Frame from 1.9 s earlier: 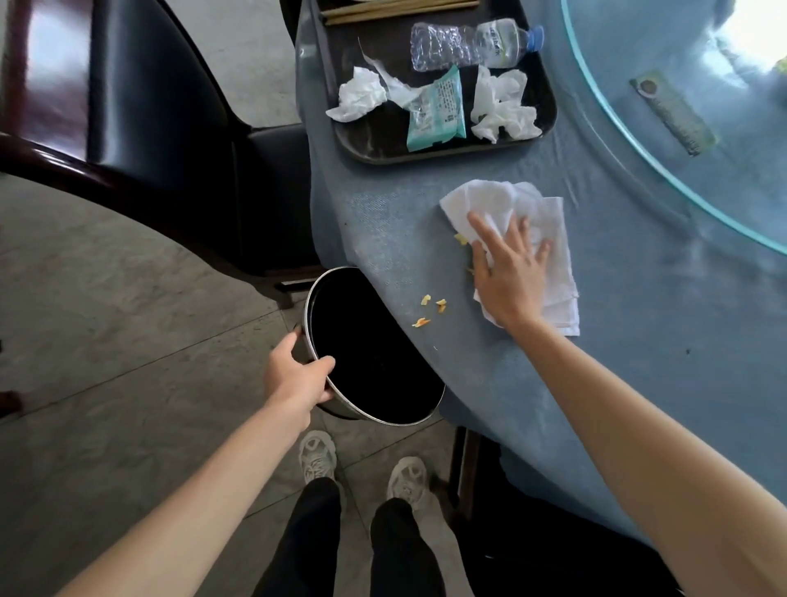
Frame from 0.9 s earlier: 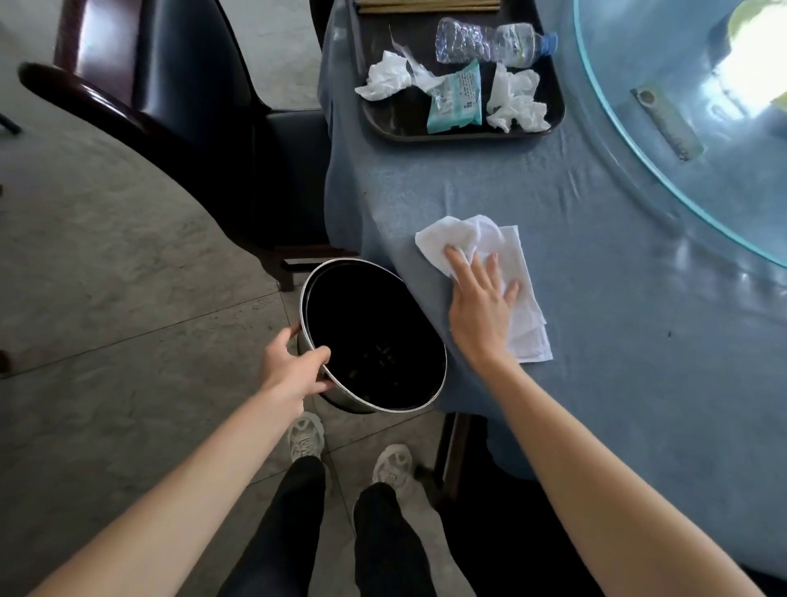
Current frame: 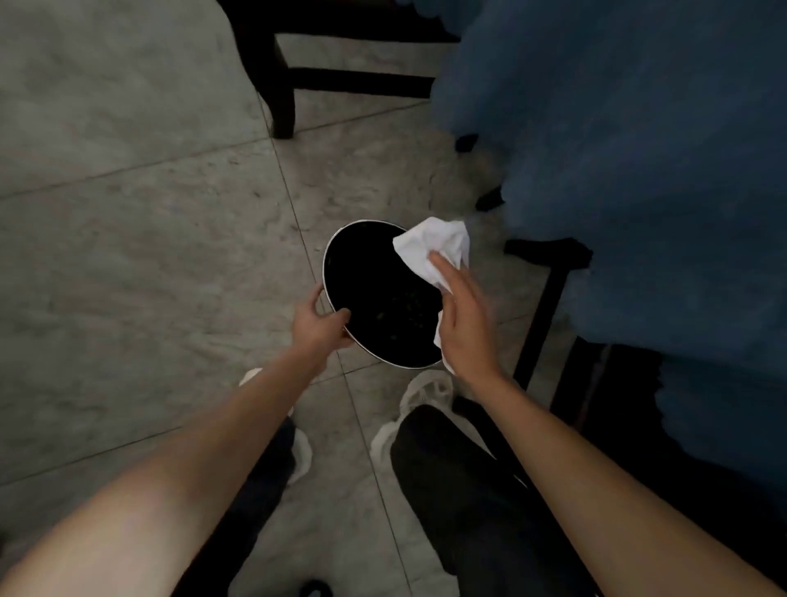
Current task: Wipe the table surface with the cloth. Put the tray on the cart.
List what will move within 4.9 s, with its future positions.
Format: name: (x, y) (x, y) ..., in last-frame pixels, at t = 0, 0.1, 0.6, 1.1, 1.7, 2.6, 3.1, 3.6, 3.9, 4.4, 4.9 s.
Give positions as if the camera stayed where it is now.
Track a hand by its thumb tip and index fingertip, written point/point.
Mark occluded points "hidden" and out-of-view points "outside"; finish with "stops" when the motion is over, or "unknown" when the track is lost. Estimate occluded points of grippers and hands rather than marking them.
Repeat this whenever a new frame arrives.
white cloth: (438, 261) (428, 265) (400, 266) hidden hidden hidden hidden hidden hidden hidden hidden
right hand: (453, 294)/(435, 256) (444, 293)/(429, 259) (422, 295)/(405, 264) unknown

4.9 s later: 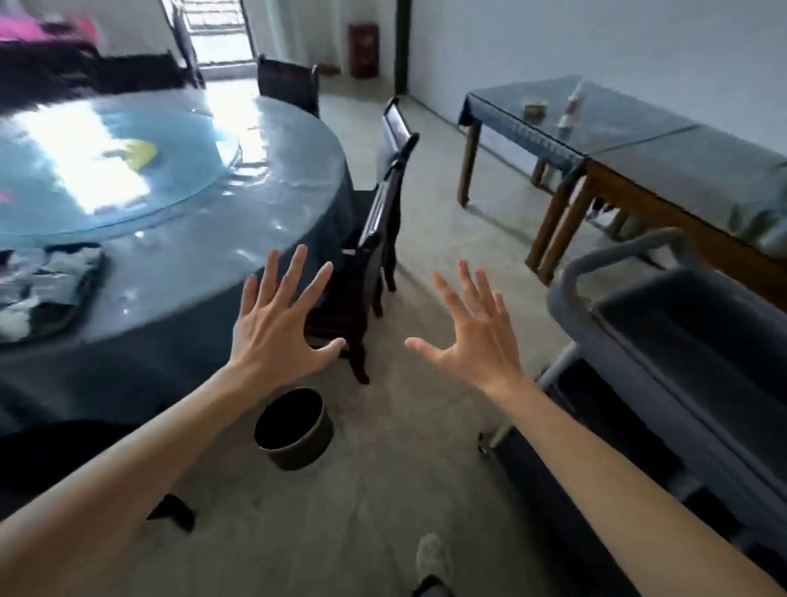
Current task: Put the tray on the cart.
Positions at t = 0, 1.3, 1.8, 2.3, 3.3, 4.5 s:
black tray with dishes and litter: (37, 293) (37, 293) (6, 314) outside (193, 277) (673, 354)
left hand: (344, 344)/(326, 261) outside outside outside (112, 224)/(95, 238) (604, 250)/(577, 254)
right hand: (409, 340)/(438, 269) (81, 282)/(100, 284) (94, 276)/(107, 278) (95, 272)/(101, 276) (302, 282)/(307, 289) outside

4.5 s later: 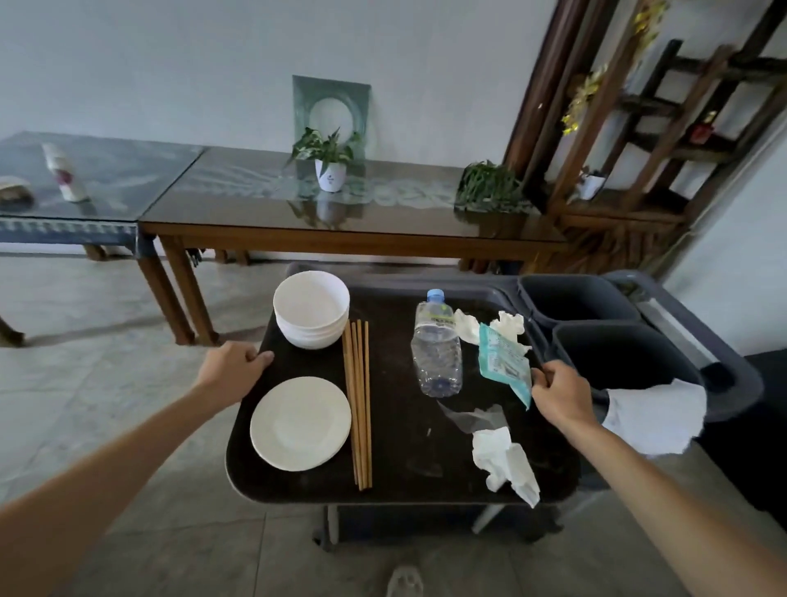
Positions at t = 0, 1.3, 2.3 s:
black tray with dishes and litter: (400, 394) (423, 343) (424, 345)
left hand: (267, 355)/(248, 380) (333, 329)/(326, 335) (311, 302)/(323, 334)
right hand: (533, 373)/(537, 375) (511, 327)/(516, 328) (534, 309)/(516, 331)

